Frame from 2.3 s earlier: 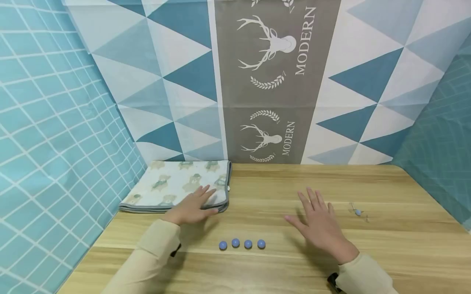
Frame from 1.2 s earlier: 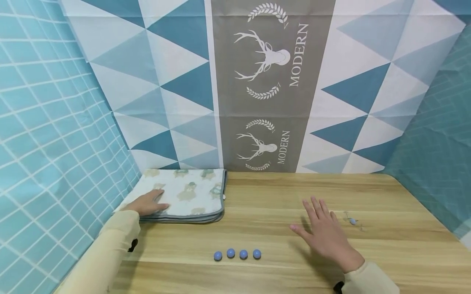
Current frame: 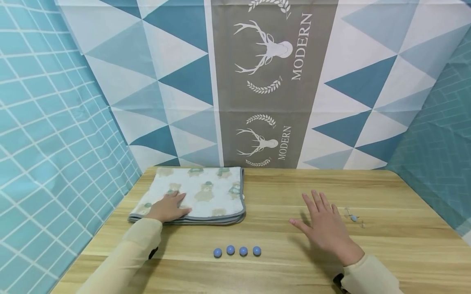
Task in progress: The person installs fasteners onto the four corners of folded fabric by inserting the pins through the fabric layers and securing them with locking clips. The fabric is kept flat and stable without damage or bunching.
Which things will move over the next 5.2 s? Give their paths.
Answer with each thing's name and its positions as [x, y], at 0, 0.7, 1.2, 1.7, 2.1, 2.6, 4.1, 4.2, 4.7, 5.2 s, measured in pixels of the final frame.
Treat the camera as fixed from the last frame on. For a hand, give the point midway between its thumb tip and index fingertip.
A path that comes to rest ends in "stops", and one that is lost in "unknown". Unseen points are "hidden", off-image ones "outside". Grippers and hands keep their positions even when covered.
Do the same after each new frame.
folded bear-print fabric: [194, 194] [236, 197] [250, 197] [250, 198] [262, 197] stops
fastener pin with pale blue head: [354, 218] [354, 218] [354, 218] [354, 218] [354, 218] [354, 218] [354, 218] [354, 216] [345, 213] [335, 211]
left hand: [182, 204] [223, 205] [237, 204] [210, 206] [223, 208] [248, 202] [303, 218] [305, 217] [300, 207] [293, 200]

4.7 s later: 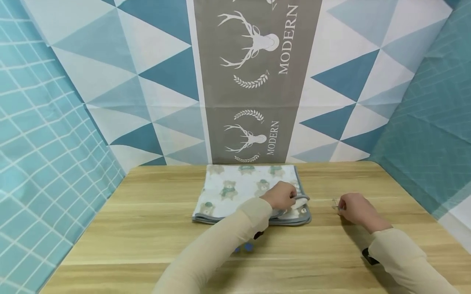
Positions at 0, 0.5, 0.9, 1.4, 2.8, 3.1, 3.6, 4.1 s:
fastener pin with pale blue head: [333, 207] [323, 205] [315, 203] [302, 194] [295, 193] stops
left hand: [289, 202] [283, 195] [281, 194] [281, 191] stops
right hand: [338, 213] [337, 212] [311, 205] [297, 195] [291, 195] stops

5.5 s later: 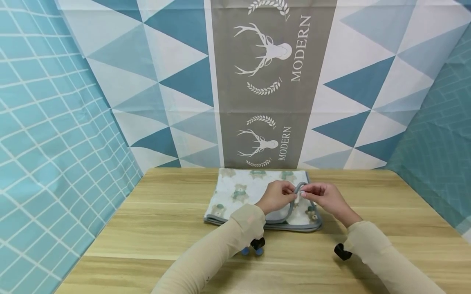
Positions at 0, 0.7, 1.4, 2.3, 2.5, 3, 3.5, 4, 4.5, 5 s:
round blue locking clip: [259, 251] [259, 251] [259, 251] [258, 250] [262, 246] [274, 206] [287, 193] [289, 192] stops
left hand: [295, 196] [295, 198] [271, 203] [256, 255] [262, 251] [271, 209] [287, 195] stops
right hand: [299, 194] [297, 191] [300, 197] [304, 203] [303, 203] [301, 203] [298, 204] stops

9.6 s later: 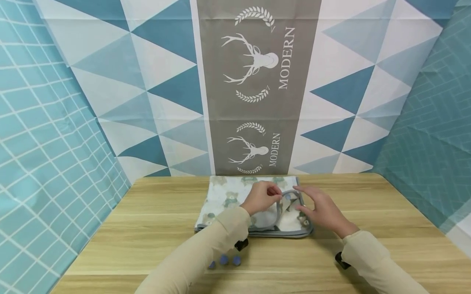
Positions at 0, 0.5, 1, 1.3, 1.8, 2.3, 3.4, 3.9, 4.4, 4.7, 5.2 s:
round blue locking clip: [274, 190] [261, 183] [248, 177] stops
small clear fastener pin: hidden hidden hidden hidden hidden hidden hidden [347, 225] [347, 228] [333, 216] [300, 200]
left hand: [278, 198] [247, 170] [236, 175] [237, 173] [268, 195] [297, 233] [286, 210] [283, 194] [277, 191] stops
right hand: [292, 199] [300, 200] [309, 202] [308, 202] [311, 203] [321, 204] [341, 219] [345, 228] [345, 231] [332, 219] [298, 203]

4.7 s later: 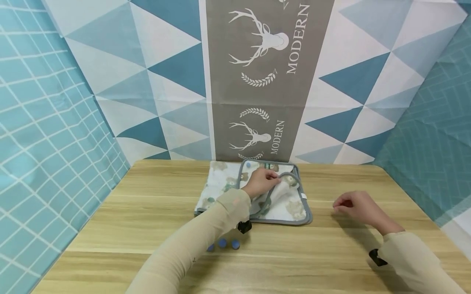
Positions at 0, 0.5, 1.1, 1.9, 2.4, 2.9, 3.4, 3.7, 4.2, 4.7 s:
small clear fastener pin: [334, 207] [303, 191] [292, 189] [289, 190] [291, 191] [291, 191] hidden hidden hidden hidden
left hand: [278, 181] [279, 182] [281, 184] [282, 187] [283, 188] [284, 196] [283, 187] [284, 186] [288, 194] [259, 223]
right hand: [332, 211] [301, 194] [290, 194] [288, 193] [289, 194] [289, 194] [291, 191] [292, 183] [288, 194] [293, 196]

